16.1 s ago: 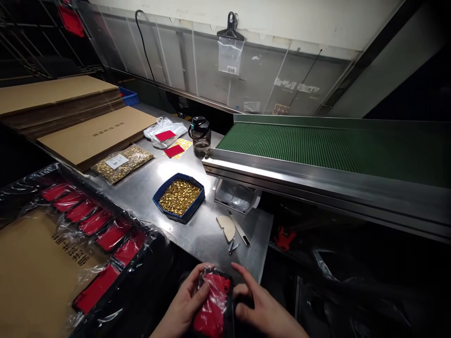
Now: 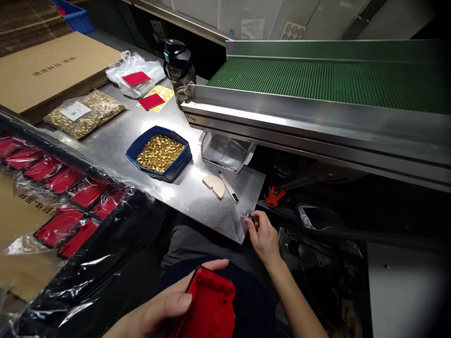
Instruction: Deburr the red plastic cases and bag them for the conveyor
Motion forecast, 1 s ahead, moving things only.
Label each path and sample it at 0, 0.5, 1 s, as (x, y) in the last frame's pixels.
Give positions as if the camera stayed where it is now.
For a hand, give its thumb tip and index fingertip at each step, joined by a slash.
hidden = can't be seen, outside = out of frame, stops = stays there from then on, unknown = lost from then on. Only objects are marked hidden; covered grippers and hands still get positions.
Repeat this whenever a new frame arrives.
small metal clippers: (251, 219) (244, 276) hidden
left hand: (190, 297)/(223, 268) (211, 328)/(231, 277) (219, 325)/(236, 286)
right hand: (244, 219)/(247, 217) (245, 281)/(243, 264) unknown

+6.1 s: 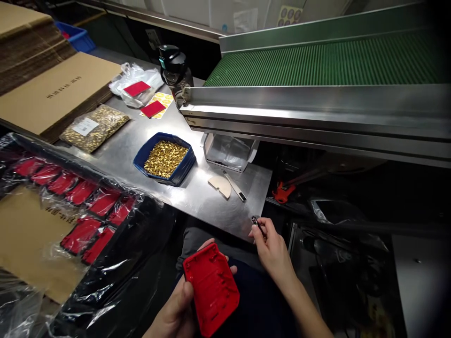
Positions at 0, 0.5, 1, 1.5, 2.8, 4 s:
red plastic case with black trim: (211, 287) (198, 259) (200, 258) (201, 268) (209, 270) (182, 261)
small metal clippers: (256, 223) (239, 211) stops
left hand: (187, 275)/(215, 252) (189, 239)/(211, 245) (185, 238)/(211, 242) (171, 255)/(205, 229) (189, 274)/(214, 235) (164, 236)/(182, 225)
right hand: (255, 228)/(254, 226) (239, 215)/(241, 209) (240, 217)/(242, 210) (242, 216)/(245, 209) (229, 242)/(222, 233) (210, 263)/(203, 256)

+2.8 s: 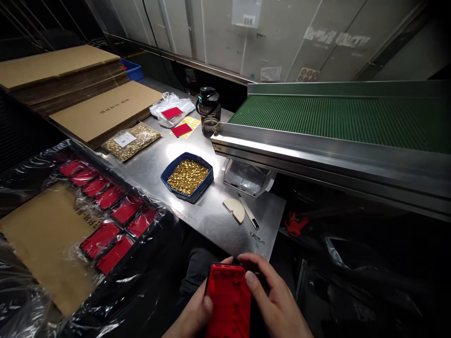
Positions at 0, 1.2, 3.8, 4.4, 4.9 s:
red plastic case with black trim: (228, 301) (198, 286) outside outside outside
half-round wooden scraper: (235, 209) (235, 209) outside outside outside
left hand: (214, 302)/(232, 262) (185, 256)/(200, 245) (219, 285)/(234, 314) stops
right hand: (249, 273)/(240, 262) (226, 293)/(218, 284) outside outside outside

